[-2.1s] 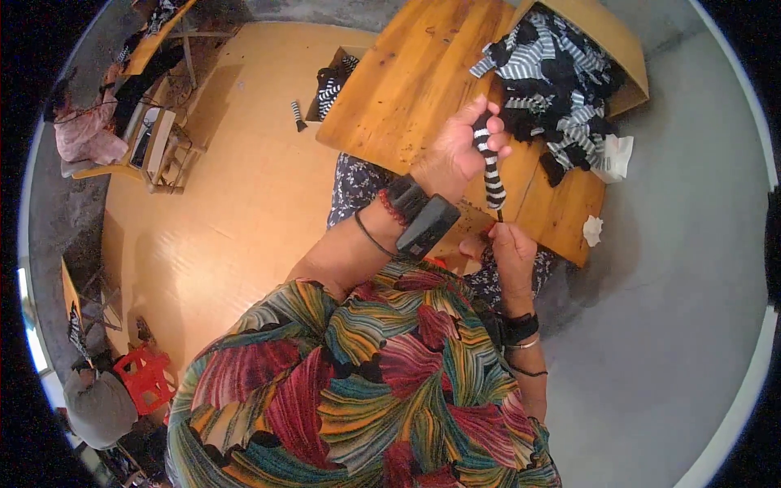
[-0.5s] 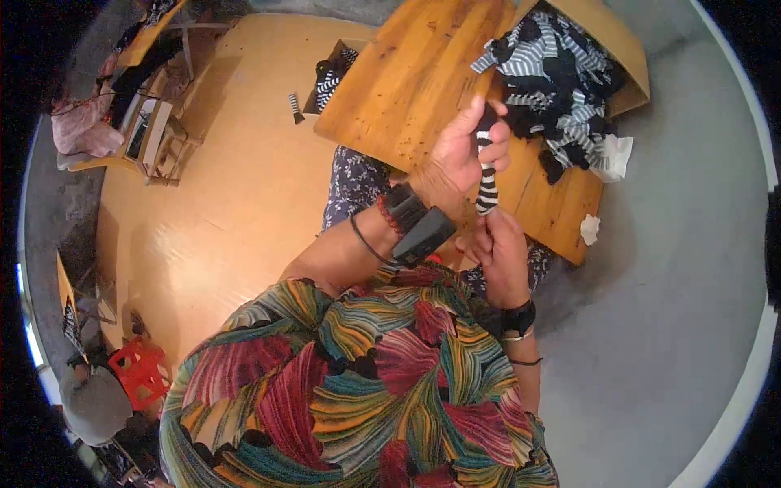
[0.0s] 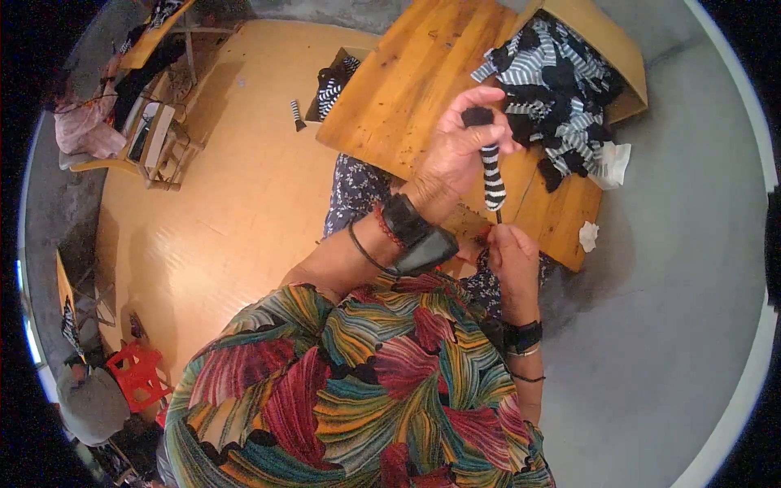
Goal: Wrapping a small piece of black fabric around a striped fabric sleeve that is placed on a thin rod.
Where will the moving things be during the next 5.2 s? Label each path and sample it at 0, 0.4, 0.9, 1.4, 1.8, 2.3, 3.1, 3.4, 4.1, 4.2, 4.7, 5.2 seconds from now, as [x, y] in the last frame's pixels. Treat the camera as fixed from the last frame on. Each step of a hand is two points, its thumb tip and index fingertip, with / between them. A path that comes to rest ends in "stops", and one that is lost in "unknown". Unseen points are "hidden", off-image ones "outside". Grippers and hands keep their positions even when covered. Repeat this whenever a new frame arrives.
black-and-white striped fabric sleeve with black foot: [491, 159] [492, 164] [484, 163] [495, 162] [497, 165] [478, 139] [473, 151] [473, 149] [482, 164] [480, 162] [479, 151] [492, 154]
left hand: [501, 121]/[499, 91] [506, 136]/[507, 105] [502, 131]/[503, 96] [497, 126]/[510, 116] [480, 109]/[502, 119] [464, 94]/[473, 102] [459, 93]/[491, 115] [460, 94]/[488, 115] [479, 118]/[494, 135] [476, 115]/[497, 134] [465, 98]/[490, 115] [489, 119]/[501, 126]
right hand: [500, 225]/[490, 242] [499, 213]/[490, 230] [502, 229]/[494, 246] [501, 213]/[489, 230] [497, 216]/[486, 233] [495, 228]/[489, 246] [490, 208]/[479, 226] [492, 210]/[481, 228] [492, 212]/[482, 228] [492, 210]/[481, 225] [497, 218]/[487, 235] [496, 208]/[483, 222]

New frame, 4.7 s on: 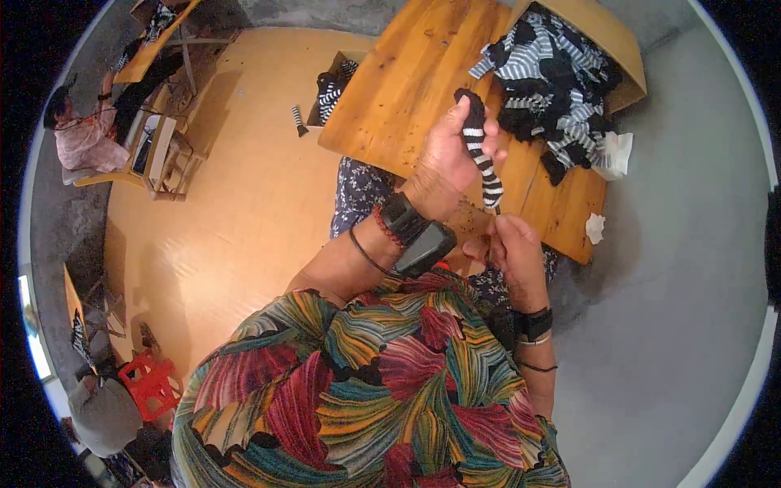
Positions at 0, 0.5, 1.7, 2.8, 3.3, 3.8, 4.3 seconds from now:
black-and-white striped fabric sleeve with black foot: [477, 148] [490, 150] [492, 163] [476, 152] [478, 149] stops
left hand: [460, 95]/[486, 110] [485, 114]/[498, 120] [489, 117]/[509, 125] [461, 100]/[489, 124] [469, 113]/[473, 117] [489, 143]/[487, 130] [465, 100]/[487, 107]
right hand: [500, 214]/[491, 231] [498, 203]/[485, 218] [501, 214]/[490, 231] [496, 225]/[489, 240] [490, 218]/[482, 235] [490, 195]/[480, 212] [497, 211]/[490, 228]

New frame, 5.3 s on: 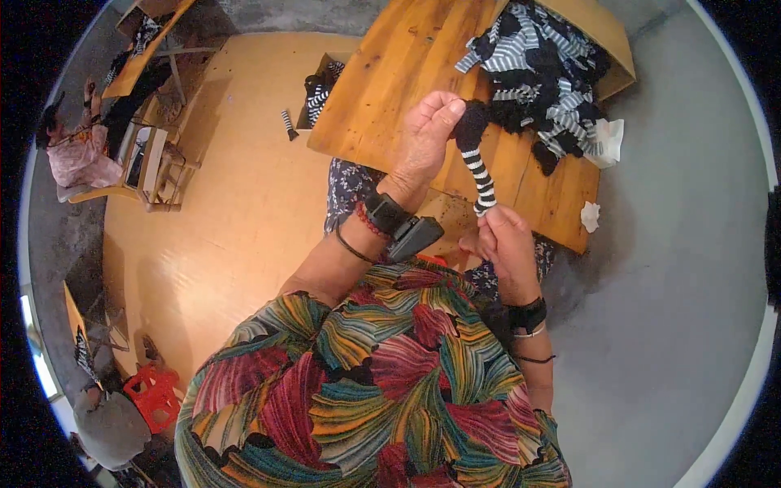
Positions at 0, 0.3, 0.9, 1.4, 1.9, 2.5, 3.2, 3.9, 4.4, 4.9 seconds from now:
black-and-white striped fabric sleeve with black foot: [473, 159] [482, 155] [488, 164] [481, 165] [491, 165] [480, 163] [487, 162] [492, 152] [473, 147] [481, 145]
left hand: [455, 101]/[462, 108] [454, 105]/[459, 113] [472, 156]/[475, 161] [487, 122]/[493, 120] [493, 125]/[495, 118] [478, 125]/[477, 109] [481, 115]/[490, 117] [492, 113]/[503, 130] [455, 89]/[475, 102] [467, 90]/[487, 99]

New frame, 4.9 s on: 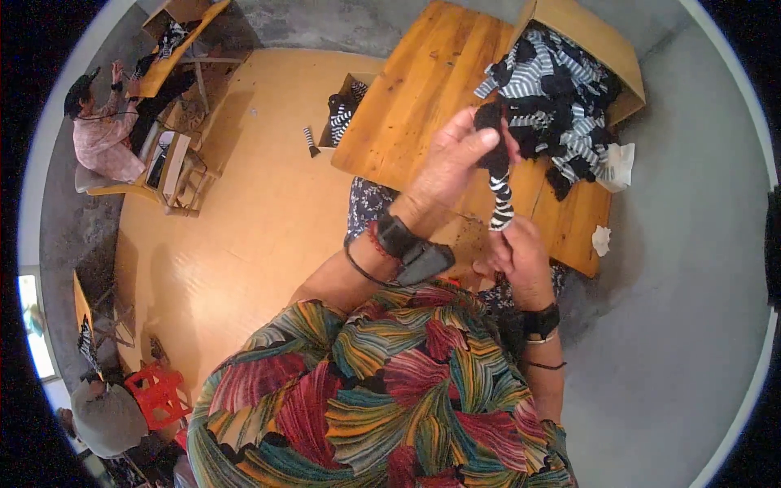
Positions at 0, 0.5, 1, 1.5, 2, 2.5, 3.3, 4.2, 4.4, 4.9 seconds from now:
black-and-white striped fabric sleeve with black foot: [498, 168] [495, 178] [484, 162] [484, 166] [495, 197] [495, 204] [502, 199] [491, 167] [496, 166] [504, 183]
left hand: [486, 116]/[503, 125] [476, 112]/[494, 125] [458, 101]/[478, 114] [475, 118]/[490, 134] [495, 152]/[490, 165] [488, 151]/[501, 155] [499, 153]/[508, 160] [478, 127]/[482, 128] [475, 123]/[478, 123] [502, 149]/[509, 160]
right hand: [507, 218]/[495, 237] [503, 223]/[493, 239] [500, 211]/[489, 223] [495, 215]/[489, 237] [536, 230]/[544, 241] [507, 244]/[502, 261] [508, 243]/[499, 255] [499, 219]/[493, 236] [521, 219]/[521, 229] [505, 228]/[499, 245]

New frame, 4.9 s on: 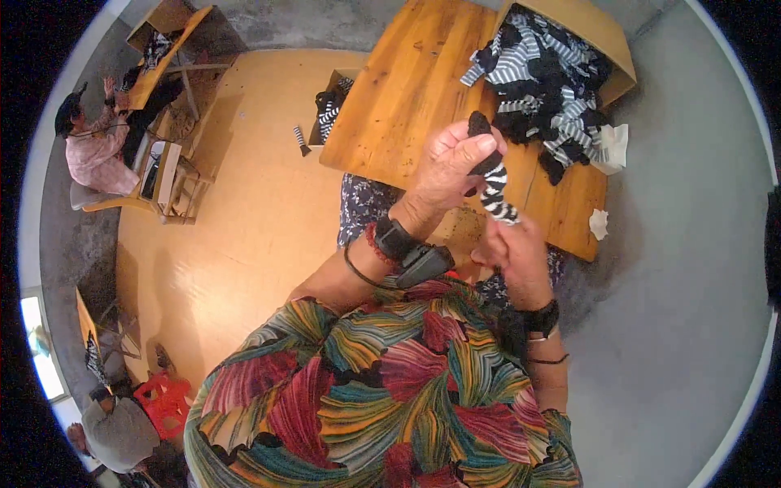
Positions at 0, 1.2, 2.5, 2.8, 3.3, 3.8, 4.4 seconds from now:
black-and-white striped fabric sleeve with black foot: [493, 171] [463, 154] [467, 161] [467, 155] [485, 156] [505, 170] [478, 163]
left hand: [488, 136]/[497, 147] [449, 117]/[461, 118] [465, 125]/[475, 132] [452, 117]/[465, 122] [469, 132]/[472, 135] [464, 167]/[465, 160] [464, 133]/[467, 136]
right hand: [497, 217]/[492, 234] [481, 204]/[475, 218] [473, 205]/[468, 223] [487, 203]/[482, 219] [498, 207]/[493, 224] [510, 218]/[502, 231] [503, 230]/[500, 244]

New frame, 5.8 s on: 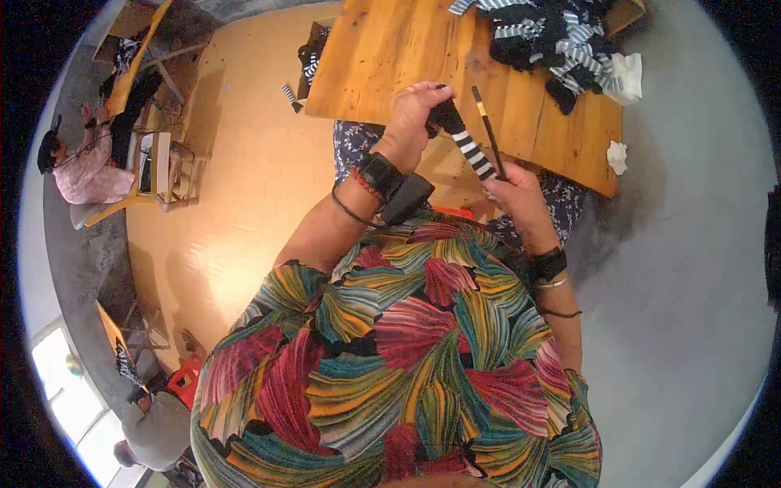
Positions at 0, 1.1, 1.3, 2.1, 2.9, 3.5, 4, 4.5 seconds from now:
black-and-white striped fabric sleeve with black foot: [460, 137] [453, 108] [449, 105] [446, 97] [395, 100] [304, 19] hidden hidden
thin dark rod with gold band: [491, 135] [541, 101] [545, 105] [510, 108] [466, 124] [540, 109] [556, 28] [555, 98]
grey striped fabric sleeve with black foot: hidden hidden hidden hidden hidden hidden [564, 53] [515, 86]
left hand: [447, 89]/[452, 95] [451, 92]/[454, 97] [445, 93]/[450, 98] [448, 89]/[451, 90] [399, 88]/[398, 89] [290, 26]/[293, 29] [377, 87]/[378, 86] [488, 133]/[487, 100]
right hand: [489, 182]/[483, 176] [515, 135]/[508, 131] [507, 139]/[508, 131] [491, 145]/[494, 143] [467, 161]/[465, 163] [525, 136]/[525, 138] [566, 54]/[568, 48] [541, 107]/[533, 114]

